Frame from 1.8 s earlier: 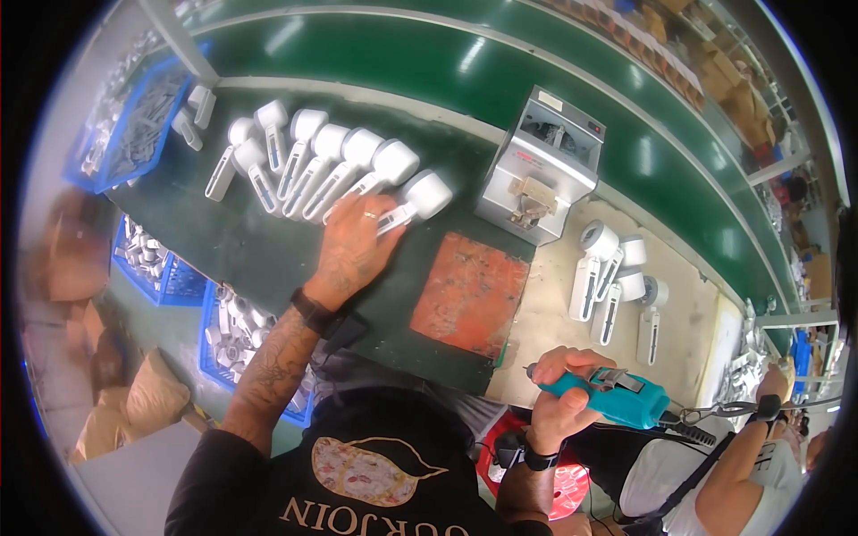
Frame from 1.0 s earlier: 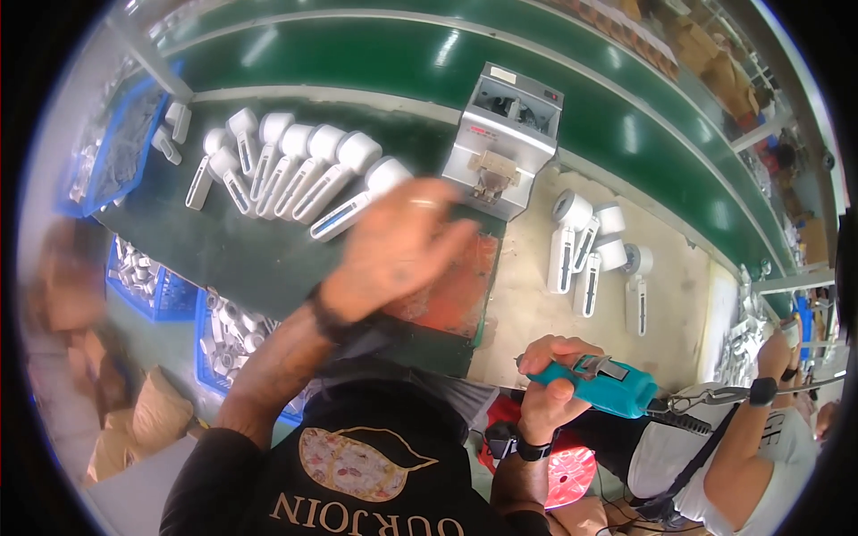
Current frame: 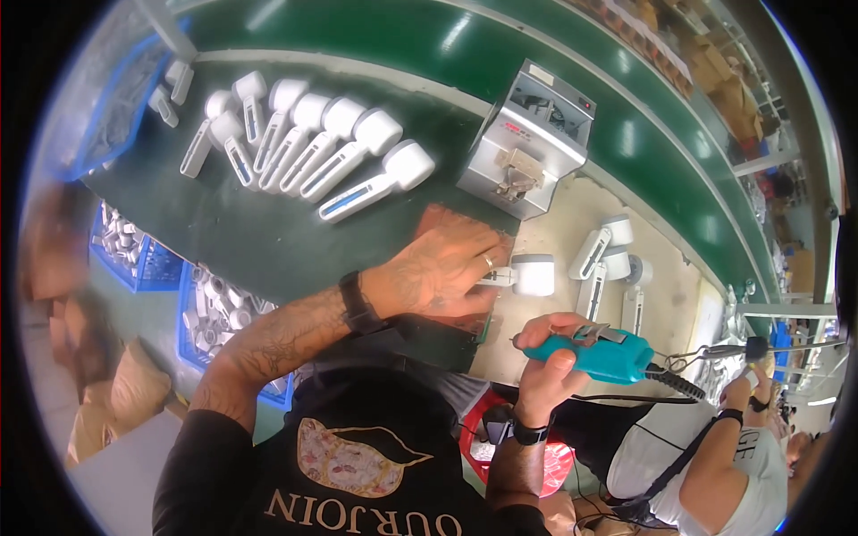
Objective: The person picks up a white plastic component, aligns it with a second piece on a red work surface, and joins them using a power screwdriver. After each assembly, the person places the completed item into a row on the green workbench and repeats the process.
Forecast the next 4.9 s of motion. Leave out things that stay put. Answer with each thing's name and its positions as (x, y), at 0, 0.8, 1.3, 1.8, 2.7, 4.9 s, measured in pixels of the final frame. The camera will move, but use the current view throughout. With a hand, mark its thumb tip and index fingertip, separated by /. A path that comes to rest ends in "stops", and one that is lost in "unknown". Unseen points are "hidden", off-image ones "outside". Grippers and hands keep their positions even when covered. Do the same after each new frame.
teal power screwdriver: (595, 355) (604, 152) (609, 199) (605, 249) (616, 178) (631, 378)
white plastic handheld fan body: (513, 276) (482, 269) (497, 273) (495, 272) (498, 267) (387, 224)
left hand: (493, 290)/(502, 260) (488, 286)/(495, 252) (488, 285)/(498, 250) (487, 283)/(496, 252) (486, 278)/(490, 248) (364, 251)/(359, 218)
right hand: (570, 360)/(559, 315) (583, 134)/(562, 127) (590, 182)/(564, 171) (585, 235)/(567, 213) (593, 159)/(572, 147) (645, 392)/(608, 330)

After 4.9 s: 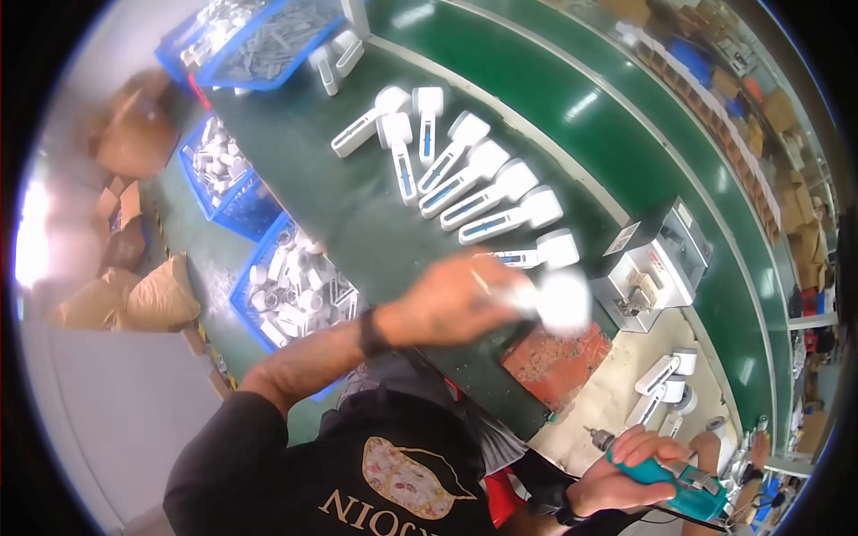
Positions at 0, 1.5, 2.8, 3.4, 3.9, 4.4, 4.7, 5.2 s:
teal power screwdriver: (668, 480) (647, 484) (703, 301) (683, 382) (675, 377) (708, 306) (699, 306) (675, 405)
white plastic handheld fan body: (532, 297) (352, 122) stops
white plastic handheld fan body: (665, 368) (666, 382) (589, 361) (592, 369) (593, 368) (586, 361) (586, 359) (593, 366)
left hand: (503, 312)/(512, 282) (643, 384)/(648, 366) (578, 376)/(595, 353) (581, 376)/(593, 352) (581, 377)/(593, 350) (580, 375)/(593, 349) stops
right hand: (674, 492)/(664, 440) (641, 482)/(637, 446) (691, 292)/(675, 280) (677, 367)/(667, 343) (669, 364)/(648, 353) (702, 288)/(689, 275) (693, 294)/(676, 283) (672, 396)/(660, 365)

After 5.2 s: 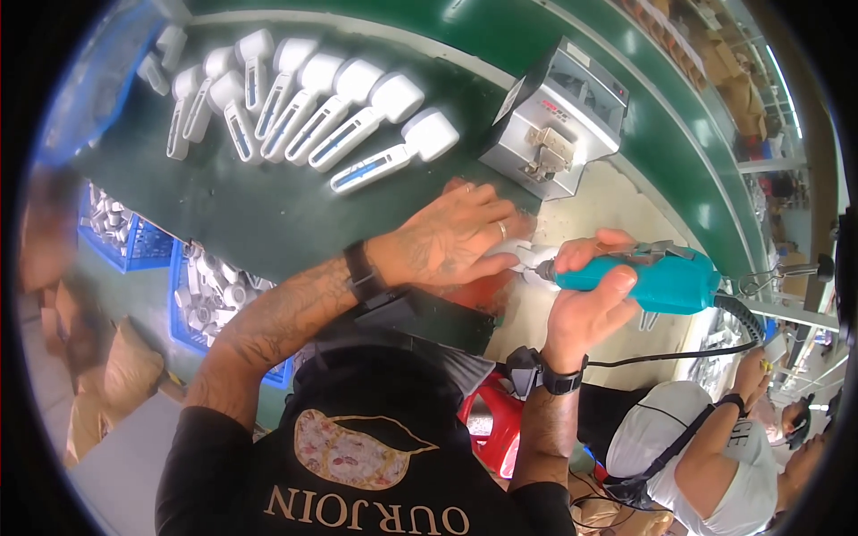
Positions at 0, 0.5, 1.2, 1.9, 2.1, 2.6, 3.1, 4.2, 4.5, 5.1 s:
teal power screwdriver: (638, 280) (624, 276) (655, 378) (620, 372) (620, 393) (633, 360) (685, 313) (650, 239) (636, 235) (634, 216)
white plastic handheld fan body: (519, 255) (516, 254) (447, 249) (163, 121) stops
white plastic handheld fan body: (616, 276) (616, 276) (616, 276) (616, 276) (619, 270) (607, 272) (523, 267) (523, 252) stops
left hand: (506, 261)/(520, 231) (506, 262)/(520, 232) (421, 257)/(423, 222) (372, 131)/(369, 100) (616, 289)/(608, 250) (594, 277)/(589, 259) (504, 261)/(516, 242) (513, 266)/(525, 231) stops
right hand: (629, 271)/(602, 233) (608, 269)/(585, 244) (678, 384)/(649, 331) (602, 377)/(590, 331) (601, 401)/(592, 352) (619, 357)/(612, 323) (691, 311)/(658, 252) (637, 218)/(609, 194) (622, 220)/(595, 205) (621, 197)/(592, 191)

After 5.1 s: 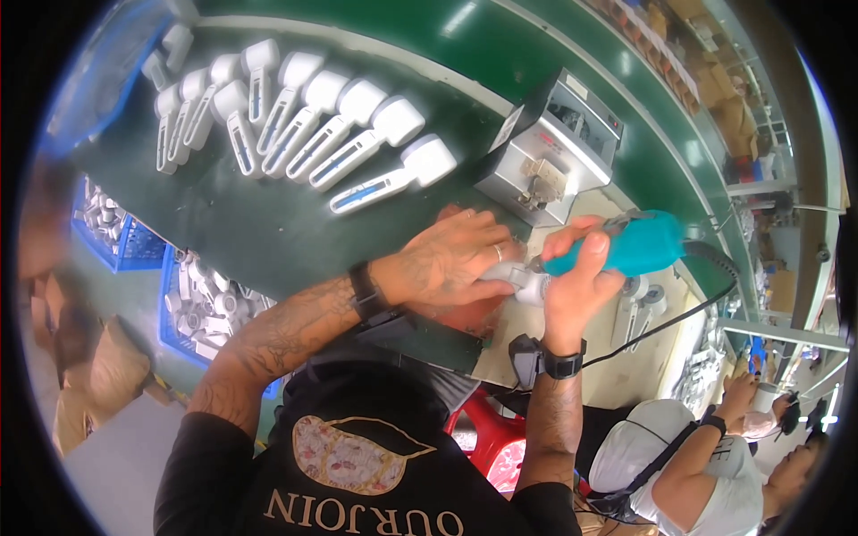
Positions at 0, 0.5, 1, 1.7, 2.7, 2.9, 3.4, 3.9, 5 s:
teal power screwdriver: (621, 248) (632, 185) (627, 293) (614, 296) (597, 370) (604, 390) (609, 427) (605, 404) (657, 273)
white plastic handheld fan body: (513, 279) (504, 275) (515, 276) (517, 275) (146, 147) (152, 134) stops
white plastic handheld fan body: (629, 308) (629, 308) (629, 308) (629, 308) (629, 308) (629, 308) (610, 281) (585, 261) (518, 289)
left hand: (507, 287)/(513, 256) (505, 291)/(519, 259) (501, 280)/(508, 257) (501, 277)/(513, 256) (145, 149)/(141, 131) (313, 121)/(325, 102) (624, 280)/(602, 265) (584, 269)/(568, 238) (509, 299)/(516, 274)
right hand: (609, 231)/(582, 223) (613, 164)/(588, 159) (622, 283)/(595, 251) (599, 288)/(576, 274) (574, 377)/(561, 339) (587, 404)/(565, 350) (596, 443)/(579, 388) (589, 422)/(569, 365) (670, 272)/(626, 216)

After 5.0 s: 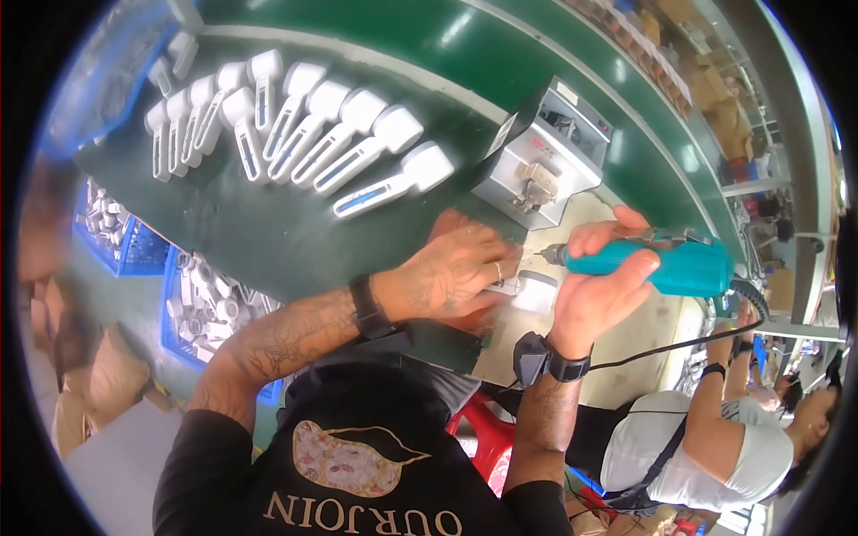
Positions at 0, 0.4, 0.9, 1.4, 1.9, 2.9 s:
teal power screwdriver: (648, 263) (644, 243) (614, 180) (626, 244) (611, 254) (615, 178)
white plastic handheld fan body: (515, 287) (513, 287) (500, 272) (513, 277) (507, 277) (500, 272)
left hand: (507, 298)/(513, 273) (505, 295)/(507, 271) (502, 291)/(511, 256) stops
right hand: (660, 259)/(616, 211) (652, 230)/(608, 194) (598, 160)/(578, 152) (613, 224)/(589, 205) (593, 238)/(571, 229) (596, 156)/(574, 155)

